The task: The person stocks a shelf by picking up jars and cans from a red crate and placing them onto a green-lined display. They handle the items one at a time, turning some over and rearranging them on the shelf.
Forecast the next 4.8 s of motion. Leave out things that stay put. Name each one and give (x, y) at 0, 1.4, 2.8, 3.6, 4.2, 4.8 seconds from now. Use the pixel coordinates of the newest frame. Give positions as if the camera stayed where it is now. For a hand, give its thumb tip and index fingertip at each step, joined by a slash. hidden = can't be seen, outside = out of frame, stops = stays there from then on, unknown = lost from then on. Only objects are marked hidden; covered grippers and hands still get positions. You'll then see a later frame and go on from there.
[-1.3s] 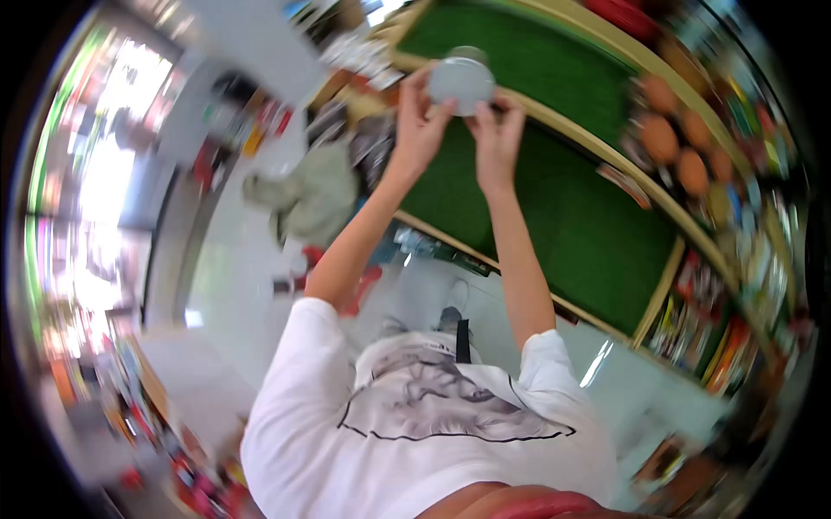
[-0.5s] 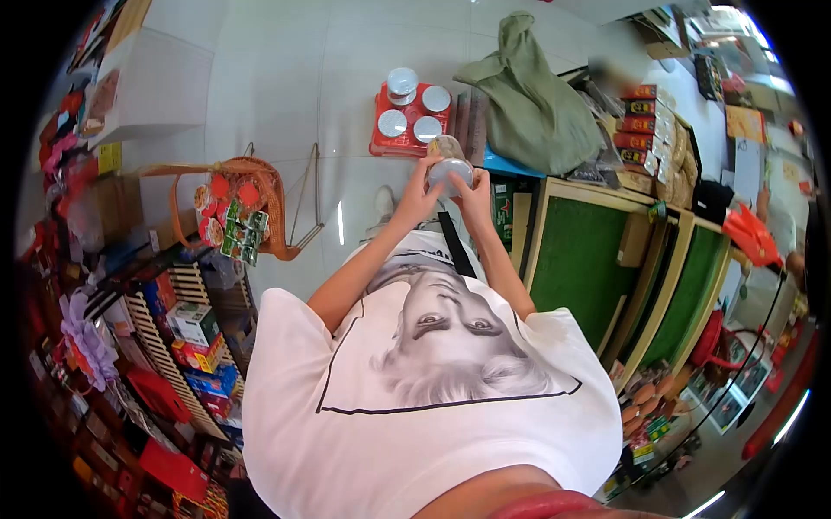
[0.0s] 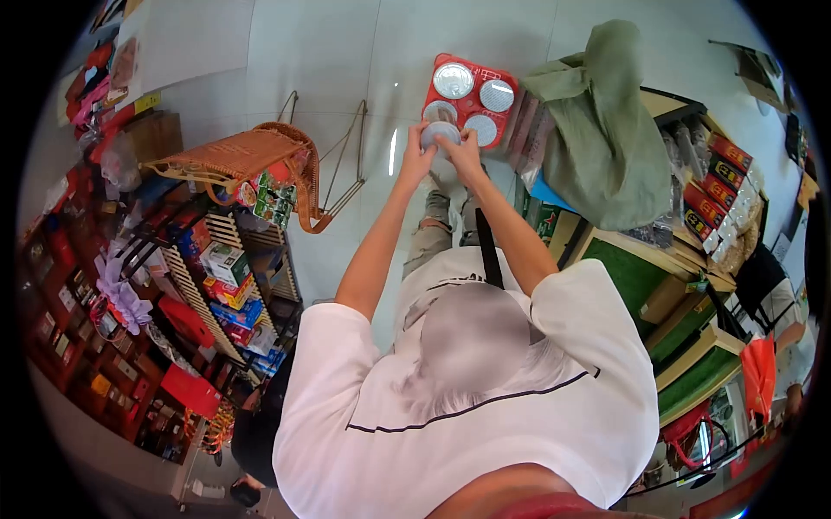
orange-lidded jar with brown contents: (594, 461) (594, 461) (598, 455) (587, 472) (496, 383) (473, 310)
left hand: (436, 146)/(428, 125) (409, 204)/(405, 192) (604, 451)/(617, 440) (593, 469)/(608, 459) (491, 372)/(491, 356) (460, 302)/(459, 279)
right hand: (436, 135)/(458, 132) (448, 312)/(445, 310) (594, 456)/(593, 450) (580, 469)/(586, 472) (501, 386)/(518, 361) (476, 307)/(507, 277)

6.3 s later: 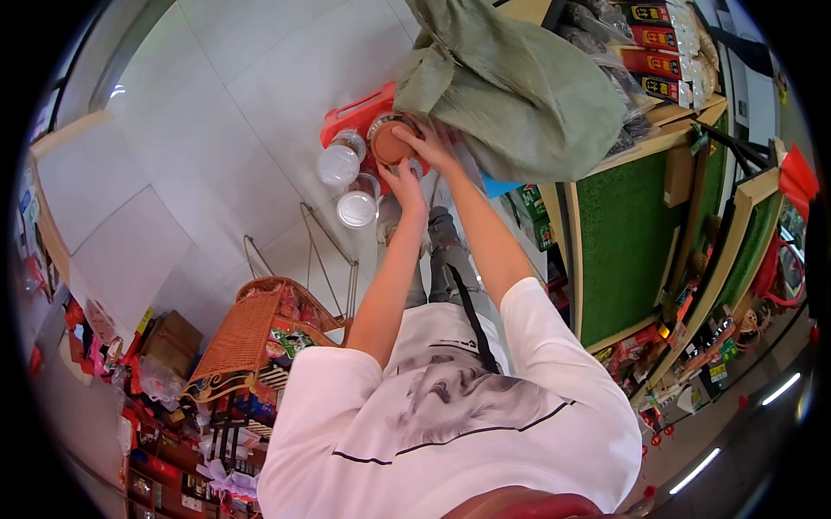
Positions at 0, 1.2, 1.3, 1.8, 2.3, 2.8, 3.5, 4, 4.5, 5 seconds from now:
orange-lidded jar with dark red contents: (723, 324) (723, 324) (723, 324) (724, 325) (719, 323) (713, 367) (577, 379) (511, 332) (451, 256) (413, 188)
left hand: (404, 158)/(380, 154) (695, 372)/(705, 370) (696, 370)/(703, 366) (720, 328)/(728, 314) (726, 324)/(724, 314) (722, 367)/(726, 354) (588, 390)/(591, 369) (519, 353)/(511, 321) (446, 272)/(432, 251) (410, 199)/(388, 190)
right hand: (396, 131)/(408, 115) (678, 375)/(679, 372) (682, 379)/(681, 376) (716, 355)/(715, 347) (710, 344)/(709, 343) (697, 395)/(699, 395) (578, 398)/(575, 386) (519, 350)/(541, 321) (460, 270)/(472, 225) (418, 192)/(430, 162)

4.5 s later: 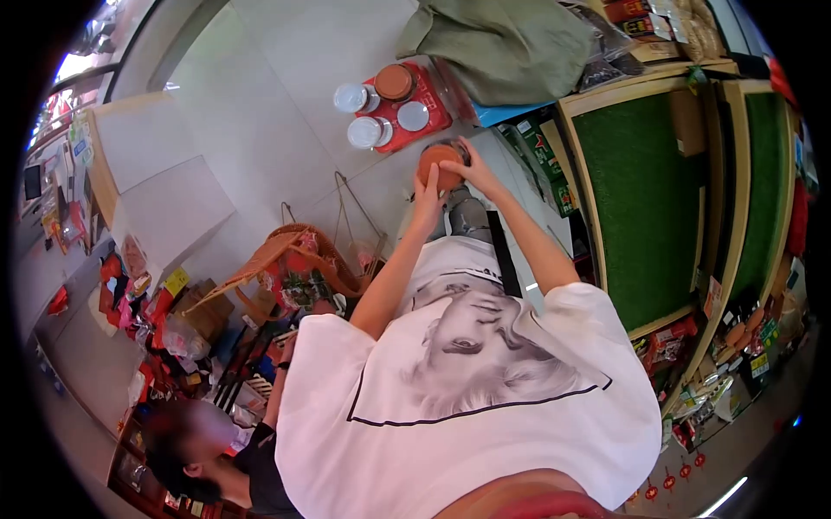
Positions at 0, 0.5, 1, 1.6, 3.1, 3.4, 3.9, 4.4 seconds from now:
orange-lidded jar with dark red contents: (441, 165) (415, 120) stops
left hand: (430, 168)/(425, 161) (408, 120)/(394, 122) (414, 123)/(392, 123) (421, 142)/(408, 137) (608, 326)/(611, 319) (692, 352)/(699, 345) (739, 326)/(740, 306) (740, 331)/(738, 315)
right hand: (443, 164)/(460, 137) (415, 116)/(431, 101) (423, 118)/(426, 103) (425, 125)/(442, 114) (573, 362)/(571, 350) (663, 366)/(665, 356) (725, 353)/(728, 345) (720, 371)/(726, 356)

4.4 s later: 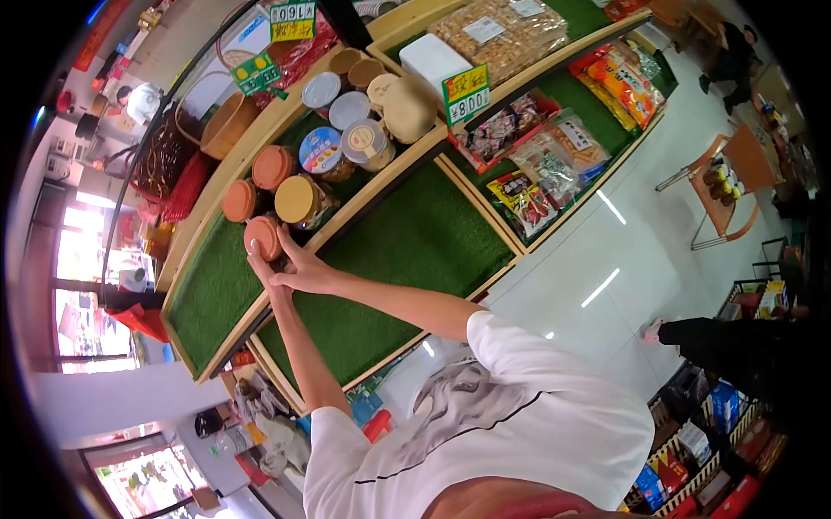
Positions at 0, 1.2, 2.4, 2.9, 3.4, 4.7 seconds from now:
orange-lidded jar with black contents: (266, 240) (302, 389) stops
orange-lidded jar with black contents: (243, 202) (243, 202) (243, 202) (247, 205) (237, 230) (280, 375)
left hand: (252, 244)/(261, 236) (298, 393)/(299, 395) (240, 320)/(225, 311) (226, 220)/(241, 209) (233, 237)/(222, 242) (277, 383)/(276, 383)
right hand: (272, 283)/(282, 222) (294, 392)/(298, 373) (308, 293)/(307, 278) (254, 218)/(283, 197) (236, 232)/(259, 225) (275, 377)/(280, 365)

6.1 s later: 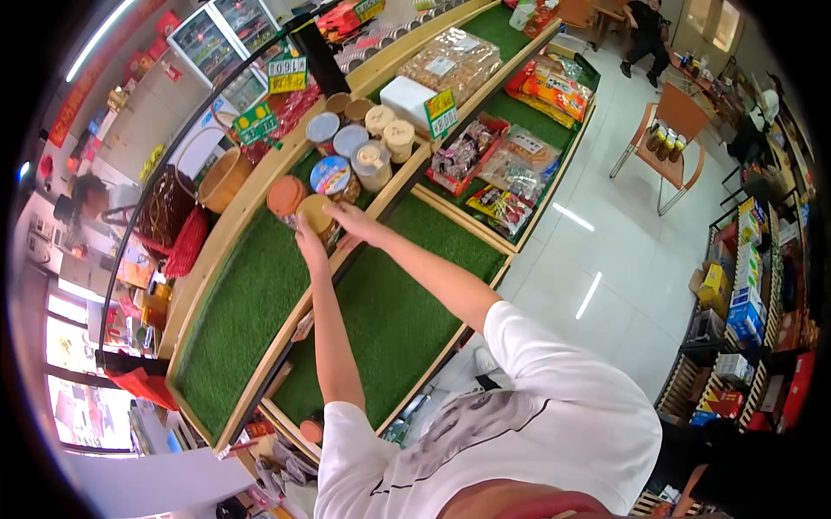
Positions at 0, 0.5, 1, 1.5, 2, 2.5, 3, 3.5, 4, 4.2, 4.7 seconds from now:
gold-lidded jar: (318, 218) (295, 258) (322, 442) (345, 430) stops
orange-lidded jar with pink label: (288, 201) (288, 201) (288, 201) (288, 201) (288, 201) (288, 201) (288, 201) (294, 202) (286, 208) (300, 230) (289, 239)
left hand: (301, 213)/(312, 216) (276, 269)/(269, 257) (313, 451)/(316, 441) (347, 432)/(351, 430) (349, 438)/(357, 435) (370, 413)/(375, 410) (389, 315)/(389, 307) (280, 223)/(269, 217) (274, 210)/(261, 213) (283, 218)/(275, 222) (258, 236)/(261, 233)
right hand: (324, 206)/(331, 210) (302, 266)/(299, 232) (327, 441)/(311, 424) (344, 426)/(338, 420) (349, 428)/(353, 411) (420, 396)/(422, 391) (430, 288)/(426, 285) (304, 229)/(318, 208) (286, 247)/(286, 243) (267, 266)/(274, 251) (305, 235)/(314, 218)

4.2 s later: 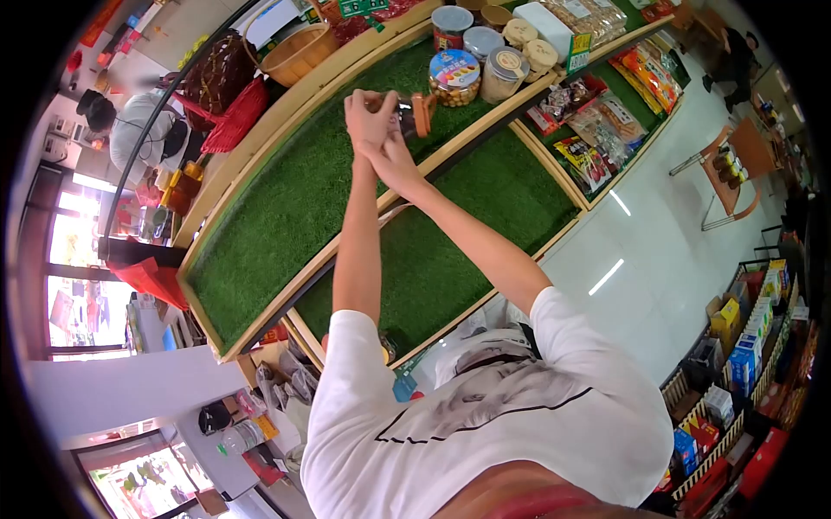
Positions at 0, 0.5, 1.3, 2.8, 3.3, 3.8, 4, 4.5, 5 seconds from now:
orange-lidded jar with pink label: (403, 115) (385, 122) (446, 282) (363, 328) stops
snack jar with blue printed lid: (454, 77) (454, 77) (454, 77) (454, 77) (450, 76) (413, 108) (402, 225) (417, 330) (403, 334)
left hand: (393, 95)/(377, 98) (354, 109)/(354, 107) (430, 300)/(402, 276) (440, 264)/(439, 250) (441, 71)/(432, 75) (403, 115)/(382, 109) (380, 240)/(367, 225) (403, 339)/(405, 335) (402, 339)/(400, 346)
right hand: (363, 144)/(369, 130) (416, 120)/(425, 105) (451, 301)/(452, 246) (473, 234)/(467, 225) (474, 89)/(478, 83) (457, 125)/(454, 102) (424, 223)/(411, 183) (415, 331)/(410, 307) (402, 341)/(392, 321)

